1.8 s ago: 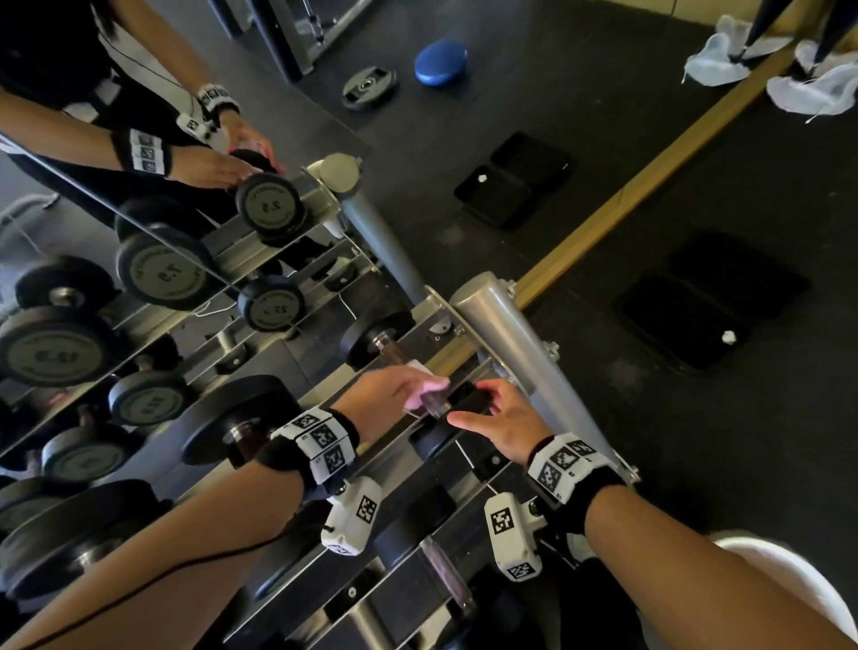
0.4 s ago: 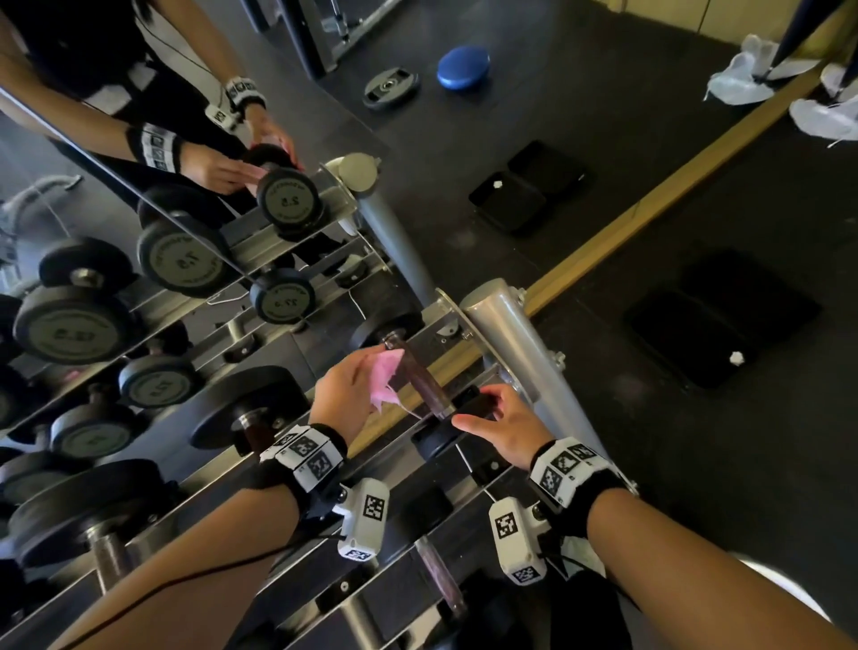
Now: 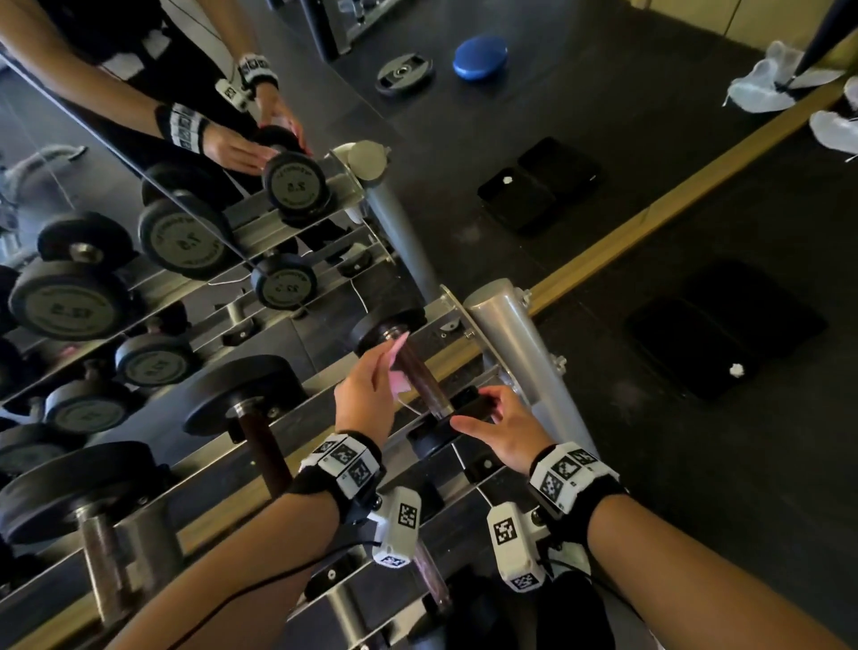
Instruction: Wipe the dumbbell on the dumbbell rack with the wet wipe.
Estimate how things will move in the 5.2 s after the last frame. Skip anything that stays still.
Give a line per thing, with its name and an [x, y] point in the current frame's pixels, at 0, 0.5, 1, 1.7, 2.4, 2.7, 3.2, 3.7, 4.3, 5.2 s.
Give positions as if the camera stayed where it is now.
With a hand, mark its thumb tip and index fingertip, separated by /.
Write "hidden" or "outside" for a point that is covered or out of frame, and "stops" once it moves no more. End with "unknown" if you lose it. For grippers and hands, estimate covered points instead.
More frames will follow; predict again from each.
pink wet wipe: [398, 366] [407, 357] [428, 402] [415, 380] [386, 376] [403, 380] [399, 376] [415, 413] [461, 357] [440, 380]
left hand: [383, 354]/[390, 342] [420, 368]/[409, 340] [433, 410]/[439, 396] [417, 408]/[432, 380] [386, 362]/[403, 370] [405, 367]/[421, 369] [403, 366]/[412, 353] [400, 417]/[401, 405] [406, 413]/[386, 385] [438, 439]/[421, 420]
right hand: [450, 426]/[476, 396] [449, 422]/[474, 394] [450, 423]/[475, 395] [450, 424]/[475, 393] [453, 426]/[475, 397] [452, 426]/[473, 398] [451, 425]/[473, 394] [451, 423]/[464, 374] [463, 339]/[461, 330] [434, 385]/[430, 390]

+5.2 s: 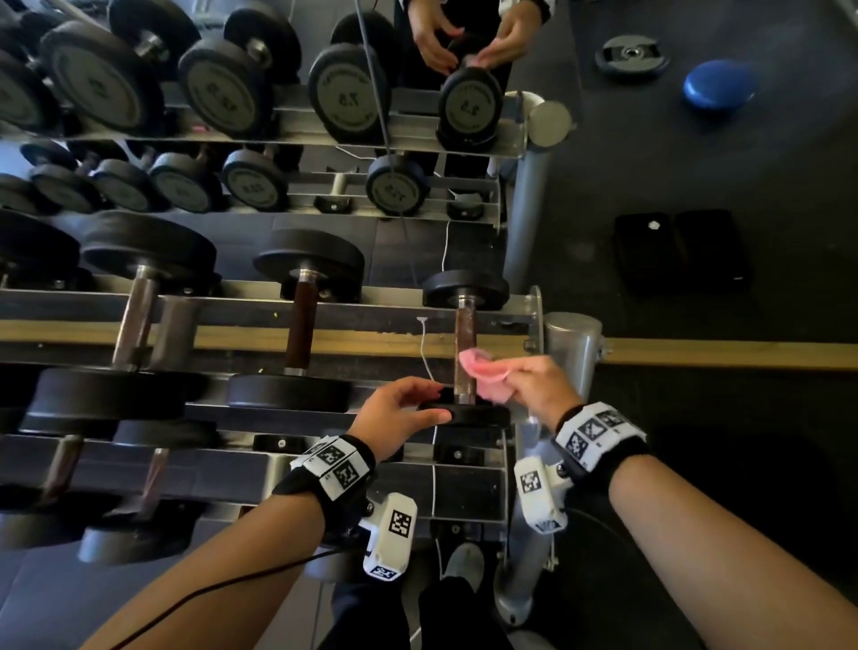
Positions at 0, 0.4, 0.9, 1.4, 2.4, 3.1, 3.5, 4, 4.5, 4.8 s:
pink wet wipe: [487, 374] [478, 356] [487, 332] [482, 386] [480, 378] [480, 400] [374, 504] [379, 524] [368, 485] [355, 493]
left hand: [448, 418]/[443, 392] [446, 419]/[442, 394] [447, 418]/[442, 395] [446, 418]/[441, 395] [449, 419]/[430, 391] [410, 439]/[401, 411] [266, 550]/[266, 542] [300, 561]/[297, 549] [333, 551]/[304, 526] [332, 550]/[305, 526]
right hand: [479, 375]/[471, 375] [478, 349]/[459, 376] [482, 322]/[466, 313] [486, 373]/[477, 390] [483, 377]/[467, 378] [488, 386]/[481, 382] [385, 489]/[377, 488] [371, 516]/[373, 514] [370, 484]/[361, 473] [355, 507]/[342, 499]

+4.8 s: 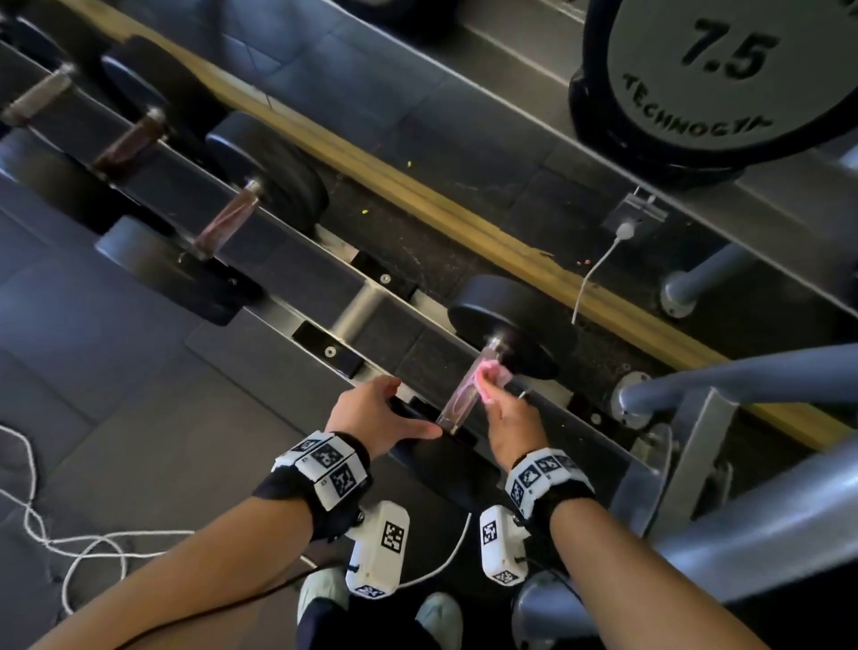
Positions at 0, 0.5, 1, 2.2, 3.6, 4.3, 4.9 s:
pink wet wipe: [491, 378] [491, 364] [474, 343] [477, 366] [486, 388] [478, 384] [479, 378]
left hand: [438, 431]/[399, 381] [436, 430]/[396, 382] [436, 429]/[393, 381] [436, 431]/[395, 383] [466, 393]/[456, 400] [450, 375]/[452, 371] [464, 394]/[493, 376]
right hand: [483, 396]/[466, 376] [487, 382]/[471, 375] [460, 351]/[453, 370] [504, 396]/[469, 369] [498, 367]/[497, 362] [489, 380]/[501, 375] [485, 379]/[491, 364]

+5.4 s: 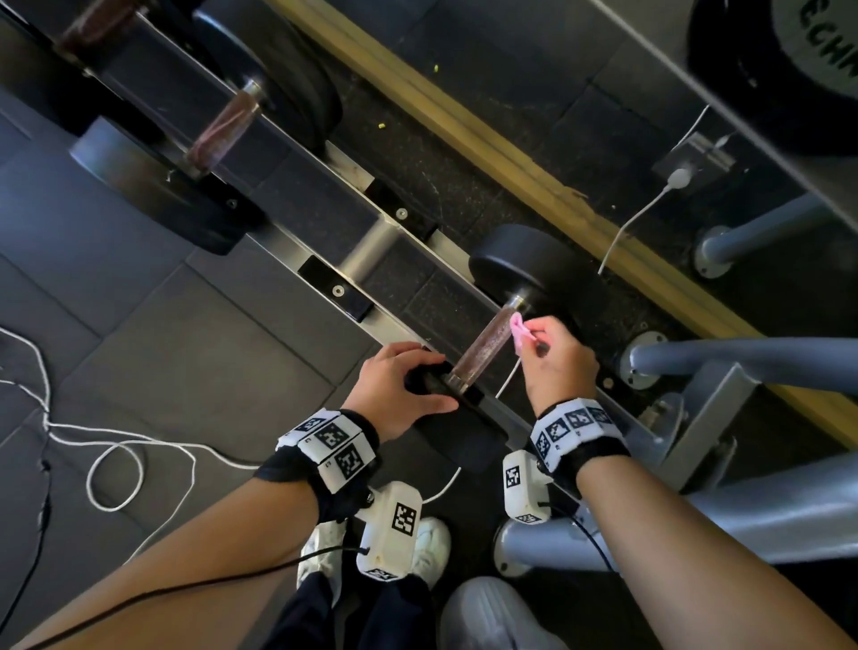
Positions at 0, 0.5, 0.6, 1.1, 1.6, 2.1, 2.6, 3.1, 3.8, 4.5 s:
pink wet wipe: [521, 332] [467, 362] [466, 364] [471, 368] [475, 330] [481, 324] [459, 354] [526, 366] [516, 341] [500, 360]
left hand: [452, 401]/[444, 356] [451, 401]/[444, 363] [451, 401]/[445, 363] [451, 402]/[444, 362] [449, 400]/[431, 344] stops
right hand: [519, 330]/[520, 332] [466, 367]/[455, 367] [467, 368]/[457, 370] [464, 363]/[464, 380] [491, 341]/[463, 333] [489, 340]/[473, 325] [474, 352]/[453, 357] [537, 362]/[531, 353] [510, 351]/[509, 334] [492, 372]/[496, 351]

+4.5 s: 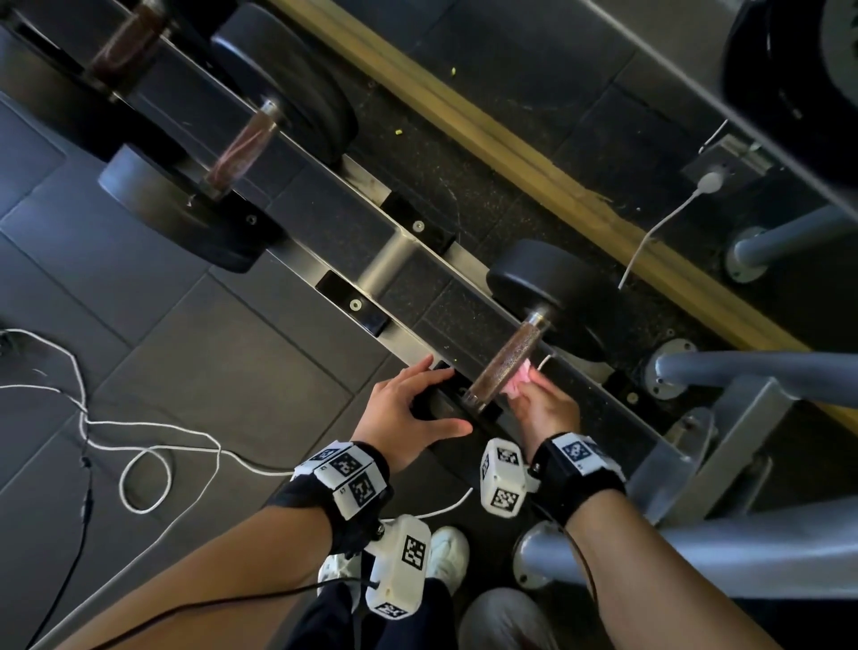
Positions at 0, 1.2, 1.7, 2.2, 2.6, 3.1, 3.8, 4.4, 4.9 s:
pink wet wipe: [519, 378] [501, 402] [360, 292] [231, 162] [251, 116] [228, 171] [215, 140] [159, 80] [202, 138]
left hand: [466, 427]/[452, 367] [466, 426]/[447, 360] [199, 217]/[220, 210] [160, 175]/[126, 142] [163, 184]/[119, 140] [163, 182]/[120, 138] [164, 181]/[125, 141] [160, 179]/[117, 136] [163, 182]/[118, 137]
right hand: [511, 390]/[514, 369] [497, 396]/[494, 392] [364, 283]/[349, 281] [237, 161]/[220, 149] [256, 113]/[248, 107] [230, 156]/[223, 153] [220, 126]/[205, 124] [175, 82]/[148, 76] [229, 143]/[192, 134]

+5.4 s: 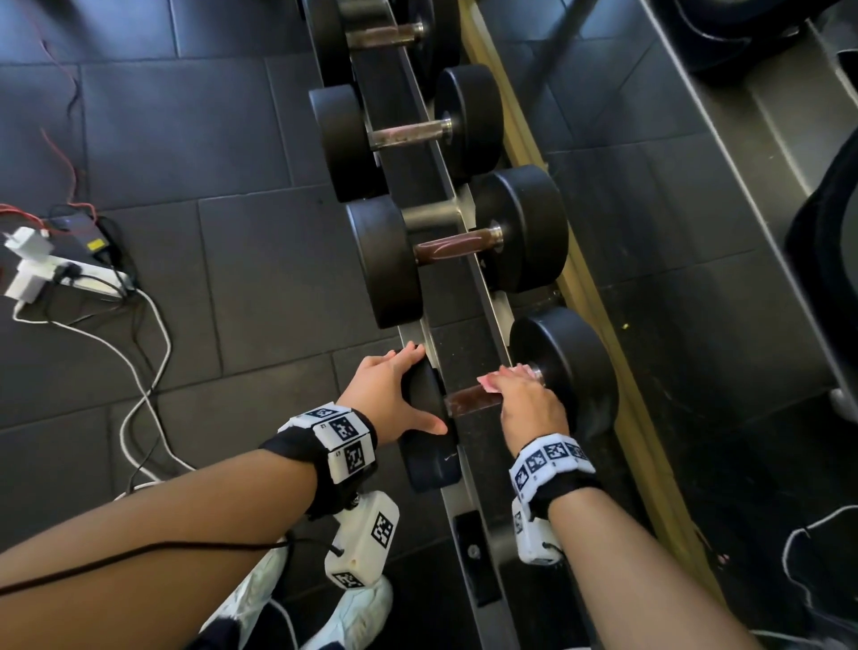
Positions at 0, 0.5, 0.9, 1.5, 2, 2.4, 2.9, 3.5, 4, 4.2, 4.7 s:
pink wet wipe: [499, 379] [516, 377] [480, 413] [503, 419] [515, 422] [488, 416] [488, 408] [473, 418] [497, 353] [492, 351] [478, 388]
right hand: [504, 395]/[484, 378] [506, 400]/[488, 373] [493, 437]/[460, 404] [506, 446]/[476, 422] [523, 429]/[528, 412] [493, 417]/[496, 404] [479, 415]/[482, 411] [471, 417]/[472, 410] [484, 363]/[494, 361] [482, 351]/[497, 355] [466, 394]/[467, 388]

